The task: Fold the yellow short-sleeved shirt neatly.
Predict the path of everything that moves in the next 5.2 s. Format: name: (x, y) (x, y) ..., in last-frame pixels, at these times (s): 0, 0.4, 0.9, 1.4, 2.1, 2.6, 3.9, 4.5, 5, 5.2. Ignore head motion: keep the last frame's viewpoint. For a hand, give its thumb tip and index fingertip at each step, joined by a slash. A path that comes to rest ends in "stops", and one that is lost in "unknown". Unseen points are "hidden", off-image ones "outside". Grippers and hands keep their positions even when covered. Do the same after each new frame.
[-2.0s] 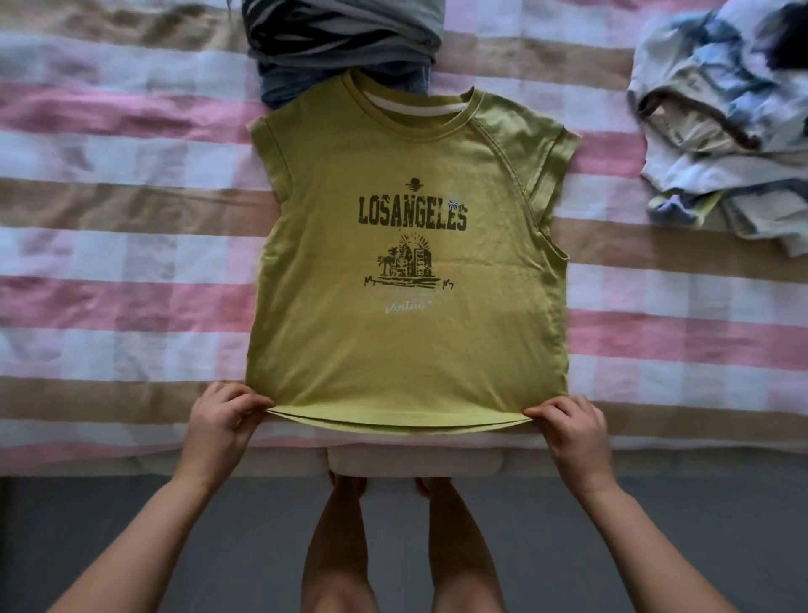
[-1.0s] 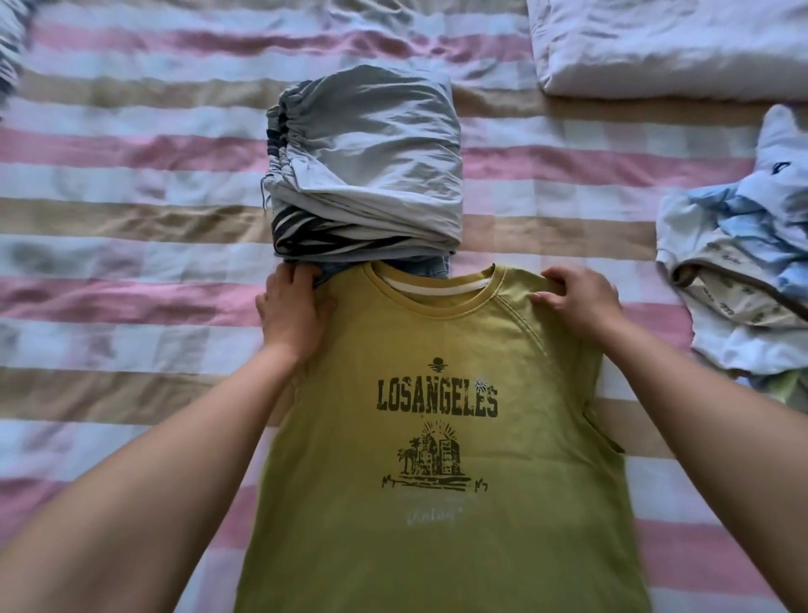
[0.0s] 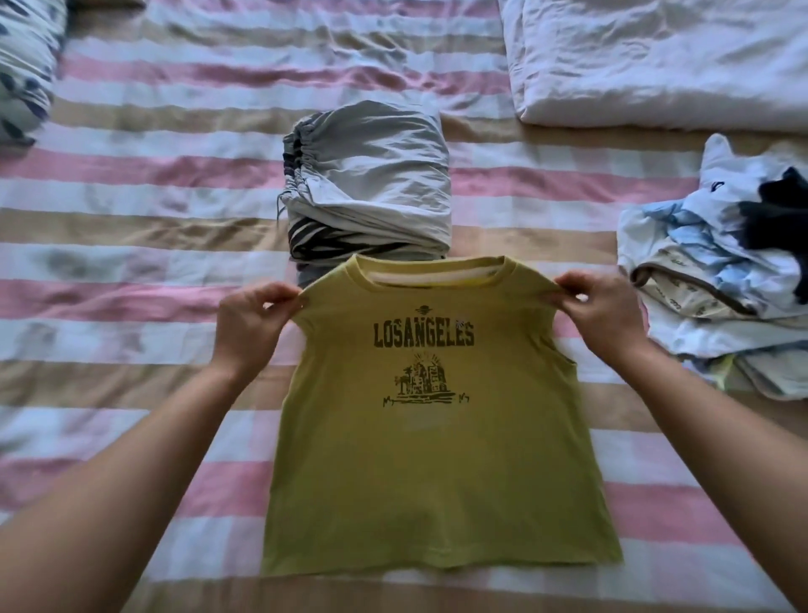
yellow short-sleeved shirt: (432, 411) (435, 467) (437, 473) (437, 472) (443, 467) (425, 465) (356, 470) (354, 484) (364, 109) (366, 153)
left hand: (303, 299)/(303, 293) (303, 509)/(299, 515) (291, 553)/(305, 542) (294, 513)/(274, 493) (315, 383)/(302, 368) (578, 405)/(555, 390) (297, 460)/(276, 438) (281, 460)/(284, 458) (282, 67)/(272, 51) (305, 138)/(292, 130)
right hand: (544, 293)/(543, 286) (582, 509)/(580, 508) (591, 557)/(560, 532) (593, 499)/(603, 487) (578, 393)/(588, 393) (584, 505)/(593, 513) (408, 493)/(419, 468) (422, 475)/(424, 458) (430, 64)/(435, 47) (417, 126)/(424, 123)

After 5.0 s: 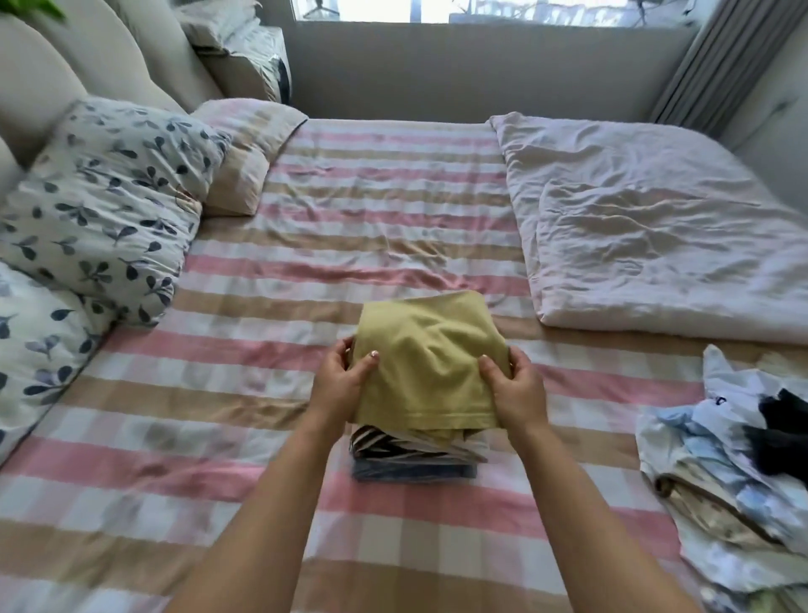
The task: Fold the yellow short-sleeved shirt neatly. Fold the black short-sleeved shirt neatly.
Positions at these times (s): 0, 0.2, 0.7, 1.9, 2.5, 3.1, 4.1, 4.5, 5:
yellow short-sleeved shirt: (427, 363) (418, 365) (418, 379) hidden (417, 373) stops
black printed short-sleeved shirt: (780, 436) (780, 436) (780, 436) outside outside outside outside outside outside
left hand: (376, 352)/(369, 337) (375, 364)/(364, 352) (346, 428)/(342, 423) (792, 465)/(751, 444) (779, 472)/(805, 481) outside outside outside outside
right hand: (480, 355)/(484, 344) (463, 360)/(467, 351) (485, 444)/(488, 448) outside outside outside (485, 527)/(469, 496) (516, 521)/(515, 511) outside

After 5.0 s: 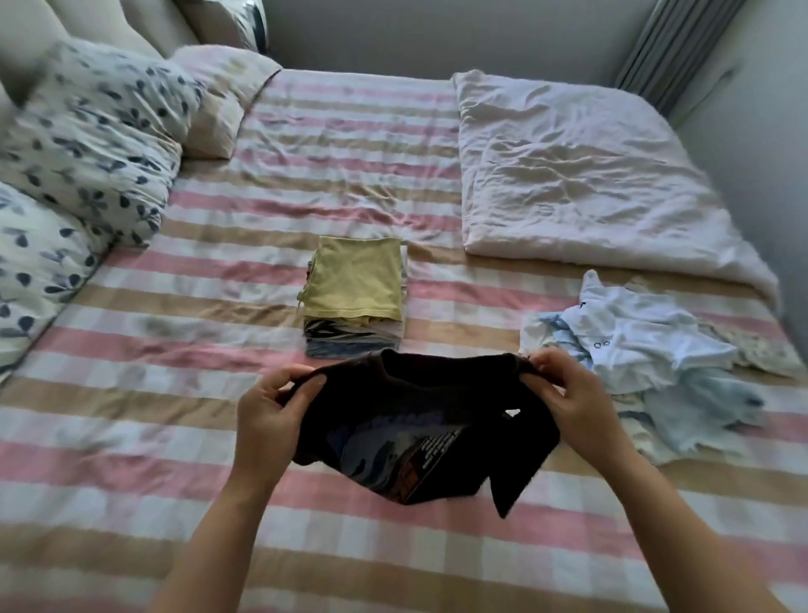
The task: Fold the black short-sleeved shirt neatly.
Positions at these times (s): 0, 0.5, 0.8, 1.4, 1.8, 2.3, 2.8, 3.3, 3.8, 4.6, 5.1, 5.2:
black printed short-sleeved shirt: (410, 423) (373, 520) (382, 501) (391, 467) (403, 460) (426, 462) (405, 454) (384, 460) (372, 455) (390, 482) (394, 489) (393, 490)
left hand: (320, 378)/(326, 380) (262, 417)/(261, 424) (315, 410)/(315, 416) (339, 373)/(332, 372) (443, 378)/(442, 377) (487, 386)/(482, 383) (396, 389)/(398, 381) (299, 405)/(294, 393) (274, 399)/(263, 399) (305, 519)/(288, 499) (286, 535)/(285, 546) (284, 539)/(284, 551)
right hand: (521, 377)/(524, 377) (514, 434)/(512, 445) (463, 412)/(462, 415) (435, 369)/(444, 370) (495, 419)/(503, 416) (525, 389)/(534, 393) (446, 404)/(443, 398) (316, 386)/(311, 374) (311, 385)/(315, 381) (467, 554)/(482, 537) outside outside

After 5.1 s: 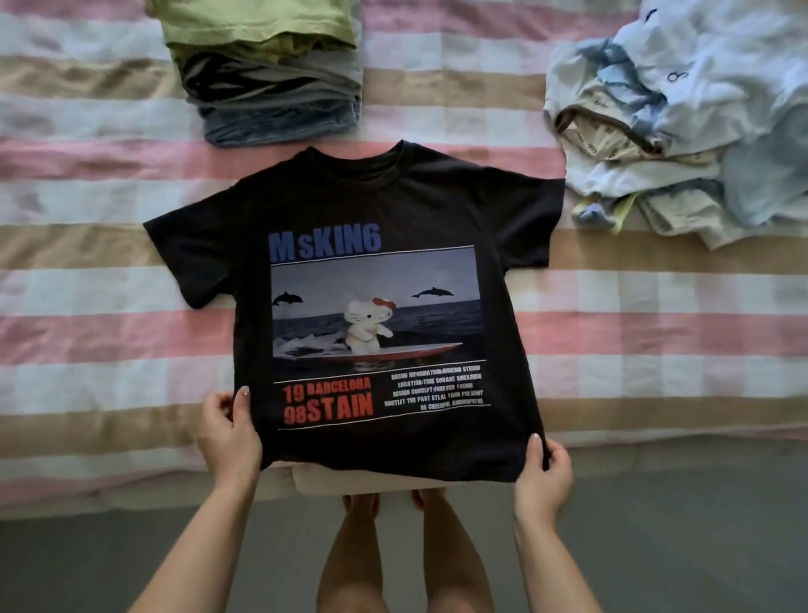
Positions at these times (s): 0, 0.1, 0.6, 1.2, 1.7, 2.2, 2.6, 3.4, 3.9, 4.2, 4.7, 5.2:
black printed short-sleeved shirt: (376, 316) (375, 317) (378, 305) (371, 263) (400, 248) (365, 278) (362, 277) (337, 262) (327, 270) (368, 285) (361, 289) (374, 280)
left hand: (238, 387)/(241, 399) (238, 391)/(242, 403) (343, 332)/(345, 320) (521, 186)/(523, 164) (508, 172)/(525, 161) (456, 209)/(473, 189) (409, 192)/(408, 164) (208, 268)/(175, 271) (215, 276)/(215, 251) (283, 270)/(279, 259) (262, 197)/(233, 173) (277, 184)/(268, 177)
right hand: (535, 437)/(532, 439) (532, 443)/(529, 447) (517, 341)/(515, 328) (546, 242)/(554, 252) (532, 241)/(542, 228) (443, 268)/(458, 245) (426, 238)/(427, 224) (180, 227)/(166, 206) (234, 202)/(219, 197) (334, 228)/(308, 226) (386, 189)/(388, 166) (441, 172)/(455, 171)

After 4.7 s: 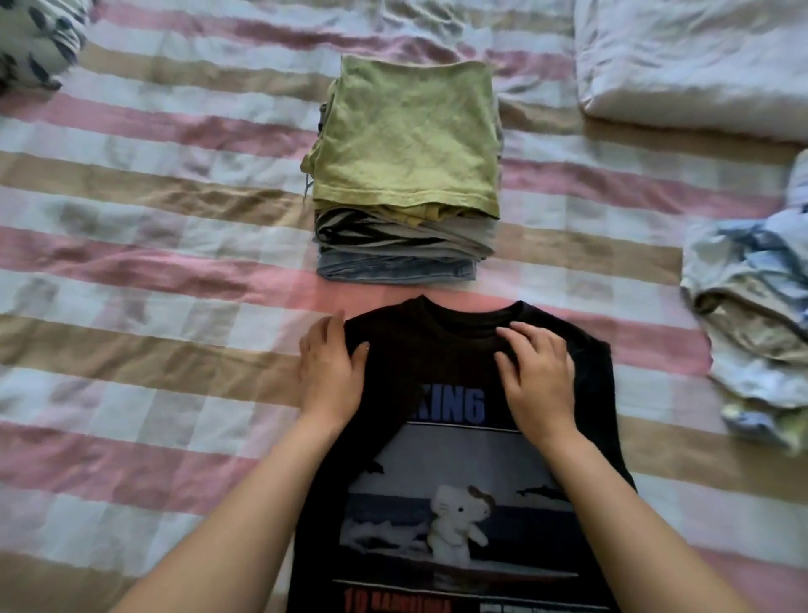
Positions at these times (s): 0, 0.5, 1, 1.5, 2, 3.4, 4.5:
black printed short-sleeved shirt: (454, 468) (472, 460) (475, 446) (492, 561) (468, 555) (469, 587) (467, 475)
left hand: (362, 341)/(337, 310) (378, 327)/(375, 323) (370, 299)/(368, 277) (319, 475)/(323, 465) (285, 590)/(294, 544) (327, 457)/(325, 452) (650, 441)/(625, 419)
right hand: (500, 354)/(504, 328) (559, 338)/(575, 339) (578, 314)/(586, 294) (662, 509)/(668, 502) outside/(647, 585) (619, 487)/(640, 498) (632, 570)/(650, 560)

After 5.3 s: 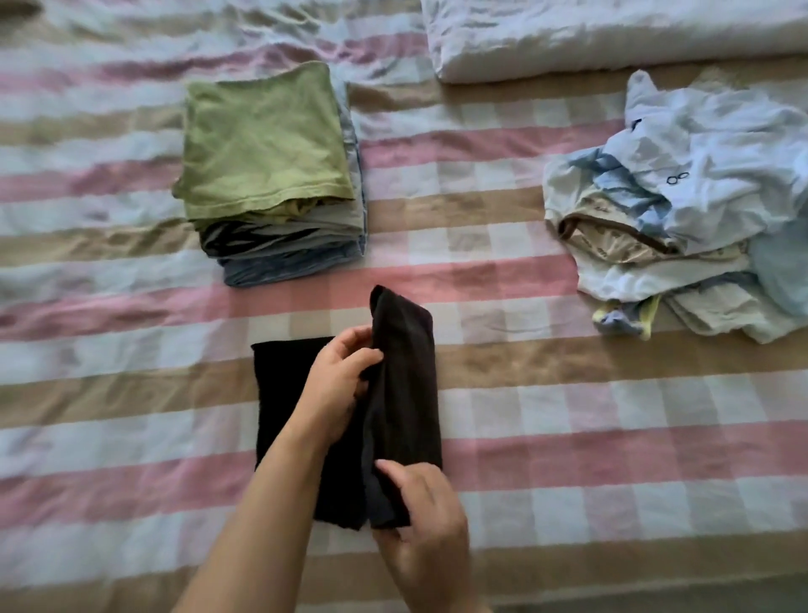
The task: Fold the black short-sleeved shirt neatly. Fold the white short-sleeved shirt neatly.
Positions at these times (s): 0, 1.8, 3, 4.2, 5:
black printed short-sleeved shirt: (360, 417) (387, 385) (310, 207) (252, 195) (252, 195)
white short-sleeved shirt: (713, 162) (713, 162) (713, 162) (713, 171) (641, 216)
left hand: (378, 354)/(390, 337) (293, 348)/(294, 337) (224, 134)/(230, 85) (674, 197)/(675, 199) (595, 249)/(609, 256)
right hand: (379, 482)/(380, 459) (420, 331)/(411, 322) (318, 150)/(339, 129) (675, 233)/(674, 213) (569, 280)/(597, 242)

